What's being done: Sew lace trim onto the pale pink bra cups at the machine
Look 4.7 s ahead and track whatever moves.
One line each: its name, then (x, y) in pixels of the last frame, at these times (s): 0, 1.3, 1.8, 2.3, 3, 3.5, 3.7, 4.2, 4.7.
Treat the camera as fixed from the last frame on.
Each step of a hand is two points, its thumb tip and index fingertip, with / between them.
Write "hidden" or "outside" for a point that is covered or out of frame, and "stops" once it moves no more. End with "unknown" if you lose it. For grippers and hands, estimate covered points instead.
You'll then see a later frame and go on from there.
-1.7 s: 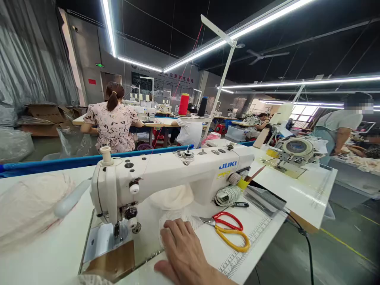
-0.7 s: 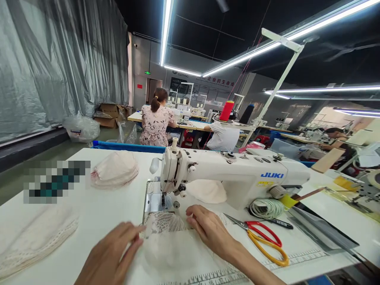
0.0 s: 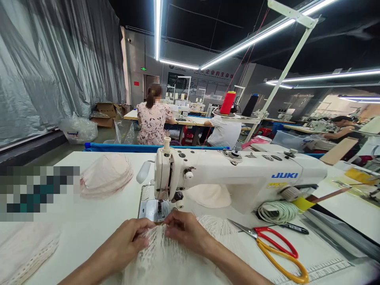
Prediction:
white lace piece with sheer lining: (161, 255) (162, 231) (156, 219) (154, 215) (153, 214) (154, 213) (153, 212) (151, 201) (151, 200)
left hand: (151, 241)/(155, 242) (154, 209)/(154, 219) (154, 232)/(157, 241) (151, 225)/(159, 228) (150, 230)/(157, 230) (150, 228)/(159, 226) (152, 229)/(161, 227) (158, 220)/(163, 216) (158, 220)/(162, 214)
right hand: (166, 233)/(166, 230) (166, 221)/(165, 212) (160, 253)/(164, 238) (170, 227)/(162, 226) (170, 226)/(165, 230) (172, 226)/(165, 229) (171, 225)/(165, 229) (160, 234)/(164, 213) (160, 243)/(164, 215)

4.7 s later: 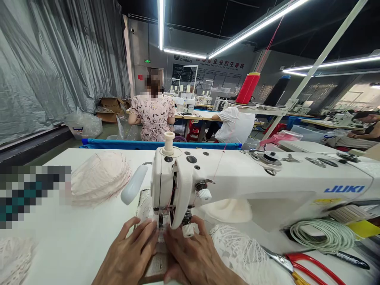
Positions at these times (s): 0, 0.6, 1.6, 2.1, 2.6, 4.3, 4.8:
white lace piece with sheer lining: (147, 214) (147, 211) outside outside outside (142, 254) (137, 232)
right hand: (157, 283)/(164, 235) (157, 263)/(169, 233) outside outside (167, 284)/outside (157, 283)/(163, 265) outside/(163, 247)

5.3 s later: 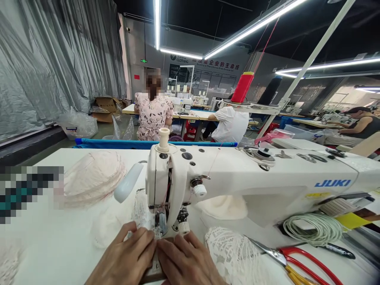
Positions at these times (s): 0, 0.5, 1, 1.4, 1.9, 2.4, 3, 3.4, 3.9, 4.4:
white lace piece with sheer lining: (122, 222) (121, 222) (124, 208) (119, 211) outside hidden hidden hidden hidden hidden
left hand: (152, 247)/(157, 247) (151, 247)/(159, 245) (149, 235)/(158, 225) (102, 230)/(113, 231) outside unknown
right hand: outside/(159, 253) (158, 272)/(159, 251) (158, 270)/(161, 243) (154, 264)/(162, 256) outside unknown

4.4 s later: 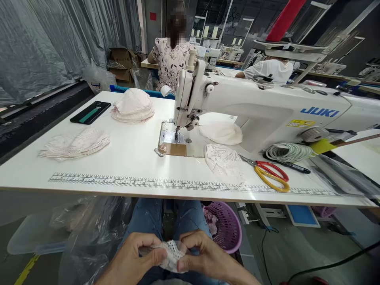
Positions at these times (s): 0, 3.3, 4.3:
white lace piece with sheer lining: (170, 256) (159, 130) (159, 131)
left hand: (170, 247)/(167, 262) (176, 140)/(180, 145) (172, 140)/(174, 144)
right hand: (176, 272)/(181, 270) (187, 143)/(187, 146) (180, 150)/(180, 146)

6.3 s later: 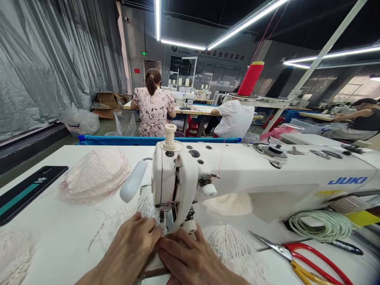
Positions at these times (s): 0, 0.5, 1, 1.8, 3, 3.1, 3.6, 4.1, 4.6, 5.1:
white lace piece: (233, 252) (233, 252) (233, 252) (212, 248) (212, 224) stops
left hand: (151, 235)/(160, 240) (152, 229)/(166, 235) (154, 228)/(162, 239) (161, 236)/(166, 242) (165, 243)/(169, 234) (164, 242)/(168, 234) (163, 238)/(168, 236) (162, 236)/(167, 235) (162, 237)/(168, 235) (165, 240)/(167, 235)
right hand: (159, 281)/(159, 250) (175, 272)/(171, 252) outside/(163, 247) (203, 261)/(201, 259) (173, 234)/(178, 237) (173, 234)/(178, 237) (175, 232)/(172, 234) (175, 233)/(173, 231) (175, 238)/(170, 231) (174, 239)/(169, 233)

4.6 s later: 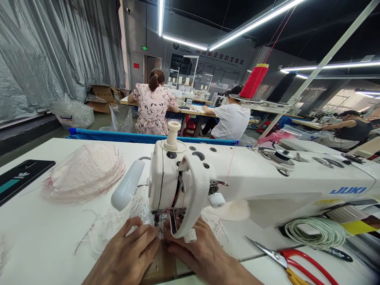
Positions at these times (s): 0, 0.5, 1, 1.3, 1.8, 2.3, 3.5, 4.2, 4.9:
white lace piece with sheer lining: (121, 224) (121, 225) (121, 225) (120, 225) (120, 226) (118, 223) (102, 235) (157, 273) (170, 256)
white lace piece: (210, 229) (211, 229) (211, 229) (210, 229) (213, 229) (215, 230) (241, 250) (234, 253) (235, 245)
left hand: (156, 242)/(162, 240) (158, 246)/(162, 241) (158, 244)/(163, 241) (159, 244)/(163, 242) (158, 244)/(164, 240) (154, 245)/(160, 245) (128, 246)/(150, 229) (134, 260)/(151, 266) (144, 255)/(161, 241)
right hand: (170, 245)/(165, 236) (169, 247)/(164, 239) (168, 248)/(165, 242) (167, 248)/(163, 241) (170, 245)/(169, 240) (167, 253)/(160, 243) (172, 277)/(182, 249) (157, 278)/(171, 269) (166, 246)/(178, 237)

